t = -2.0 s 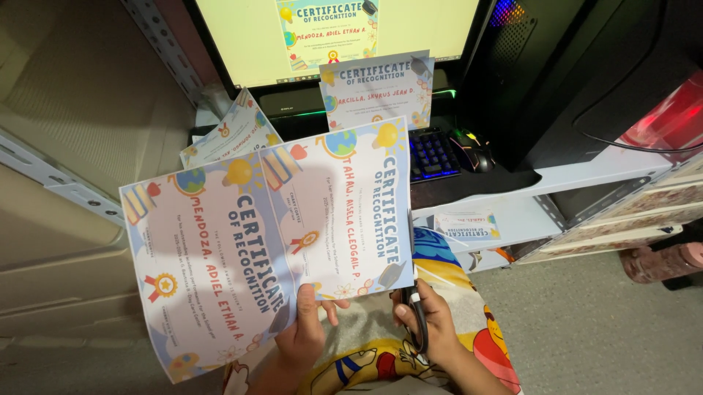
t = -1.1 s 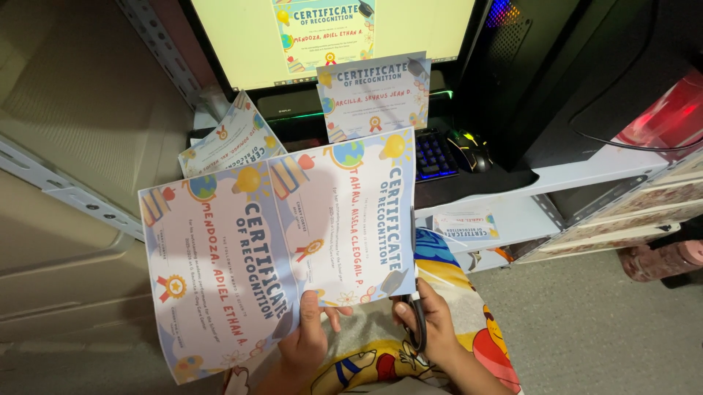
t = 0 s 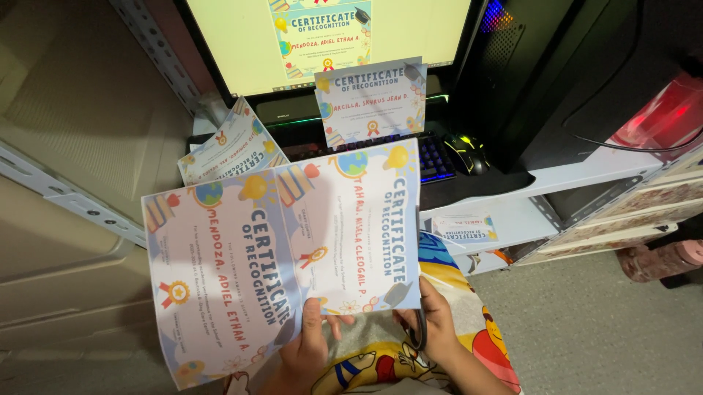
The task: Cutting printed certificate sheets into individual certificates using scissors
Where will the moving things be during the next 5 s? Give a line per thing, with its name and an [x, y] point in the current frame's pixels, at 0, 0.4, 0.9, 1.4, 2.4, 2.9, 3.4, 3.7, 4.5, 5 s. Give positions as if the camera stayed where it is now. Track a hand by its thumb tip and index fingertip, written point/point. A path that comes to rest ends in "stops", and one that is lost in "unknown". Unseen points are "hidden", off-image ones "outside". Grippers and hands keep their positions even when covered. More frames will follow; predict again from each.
printed sheet with two certificates: [288, 250] [292, 253] [298, 256] [299, 259] stops
right hand: [398, 303]/[395, 279] [400, 302]/[396, 279] [402, 307]/[401, 268] [402, 305]/[404, 263] stops

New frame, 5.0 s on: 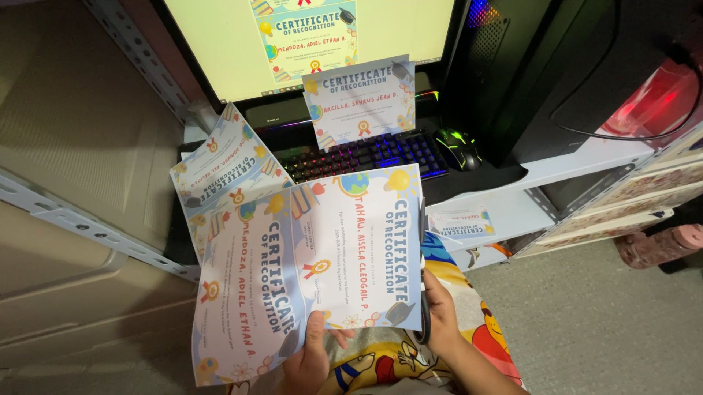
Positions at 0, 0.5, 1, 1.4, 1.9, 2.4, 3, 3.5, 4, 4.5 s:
printed sheet with two certificates: [298, 263] [297, 265] [298, 267] [303, 270] [303, 271] [305, 275] [306, 275] [308, 275] [299, 270] [290, 247]
black-handled scissors: [424, 272] [424, 271] [423, 271] [427, 271] [427, 269] [430, 267] [430, 265] [431, 263] [431, 245] [423, 248]
left hand: [317, 308]/[344, 351] [319, 310]/[347, 349] [319, 311]/[345, 350] [320, 312]/[348, 354] [321, 312]/[347, 355] [321, 315]/[346, 353] [321, 316]/[344, 354] [323, 317]/[348, 356] [315, 315]/[343, 346] [309, 297]/[331, 326]
right hand: [401, 300]/[401, 263] [404, 296]/[398, 269] [406, 295]/[401, 269] [411, 296]/[402, 263] [411, 291]/[404, 264] [411, 291]/[409, 260] [413, 288]/[408, 263] [415, 287]/[410, 263] [419, 270]/[419, 275] [413, 274]/[408, 276]

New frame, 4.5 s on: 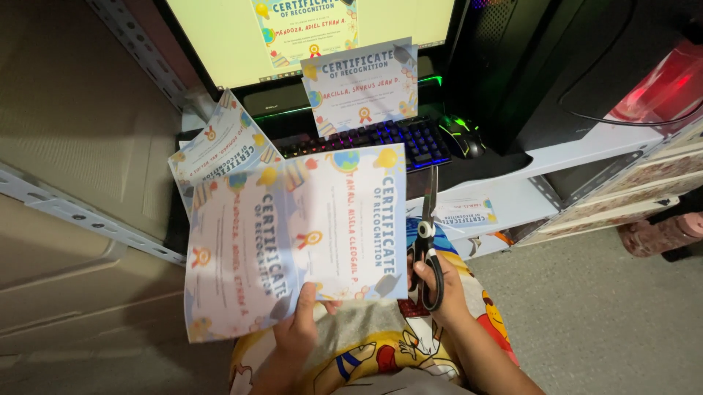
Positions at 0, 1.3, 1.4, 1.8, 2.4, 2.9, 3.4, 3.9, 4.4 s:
printed sheet with two certificates: [291, 236] [282, 212] [292, 220] [270, 200] [254, 194] [243, 185] [247, 182] stops
black-handled scissors: [425, 237] [410, 252] [407, 252] [404, 258] [415, 266] [401, 282] stops
left hand: [310, 286]/[333, 314] [260, 248]/[252, 221] [260, 254]/[255, 227] [254, 253]/[234, 225] [246, 256]/[203, 228] [231, 251]/[186, 222] [235, 249]/[190, 218] stops
right hand: [415, 263]/[410, 265] [406, 274]/[399, 277] [404, 276]/[397, 277] [398, 282]/[397, 273] [388, 299]/[394, 282] [416, 325]/[390, 308] [414, 325]/[390, 303] stops

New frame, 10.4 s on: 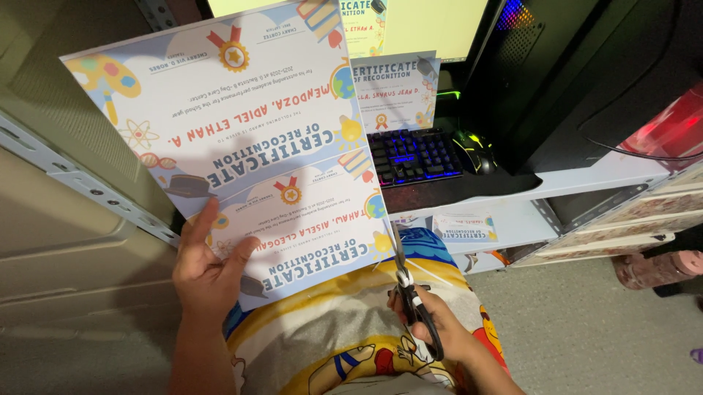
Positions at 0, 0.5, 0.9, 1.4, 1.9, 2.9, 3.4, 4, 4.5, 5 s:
printed sheet with two certificates: [269, 176] [272, 176] [274, 176] [273, 175] [274, 175] [273, 175] [273, 175] [278, 178] [285, 181] [293, 187]
left hand: [250, 240]/[208, 206] [251, 240]/[211, 204] [252, 239]/[212, 204] [252, 239]/[212, 203] [253, 239]/[214, 202] [250, 239]/[214, 203] [251, 240]/[215, 204] [254, 243]/[217, 207] [255, 246]/[221, 210] [261, 252]/[228, 213]
right hand: [417, 325]/[396, 312] [415, 322]/[399, 320] [416, 323]/[402, 322] [416, 321]/[401, 325] [415, 318]/[403, 326] [413, 316]/[400, 324] stops

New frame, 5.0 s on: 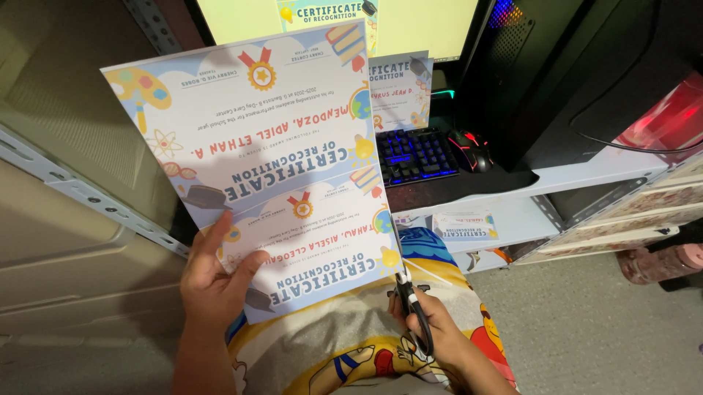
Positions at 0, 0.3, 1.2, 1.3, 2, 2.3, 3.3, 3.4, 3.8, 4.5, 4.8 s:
printed sheet with two certificates: [289, 190] [289, 190] [293, 197] [293, 197] [301, 202] [304, 204] [311, 209] [311, 210] [314, 214] [311, 216] [315, 219]
black-handled scissors: [404, 283] [404, 284] [406, 284] [406, 284] [410, 285] [410, 284] [416, 286] stops
left hand: [259, 255]/[224, 218] [259, 255]/[223, 219] [262, 261]/[229, 224] [261, 261]/[228, 224] [267, 265]/[237, 228] [269, 267]/[241, 228] [276, 273]/[251, 234] [277, 272]/[250, 234] [277, 276]/[254, 238] stops
right hand: [411, 314]/[400, 320] [410, 316]/[400, 321] [410, 312]/[393, 313] [409, 312]/[397, 317] [410, 313]/[392, 312] [411, 312]/[396, 314] [410, 307]/[385, 282] [410, 309]/[385, 285] [411, 311]/[390, 274] [400, 315]/[391, 273] [403, 317]/[392, 268]

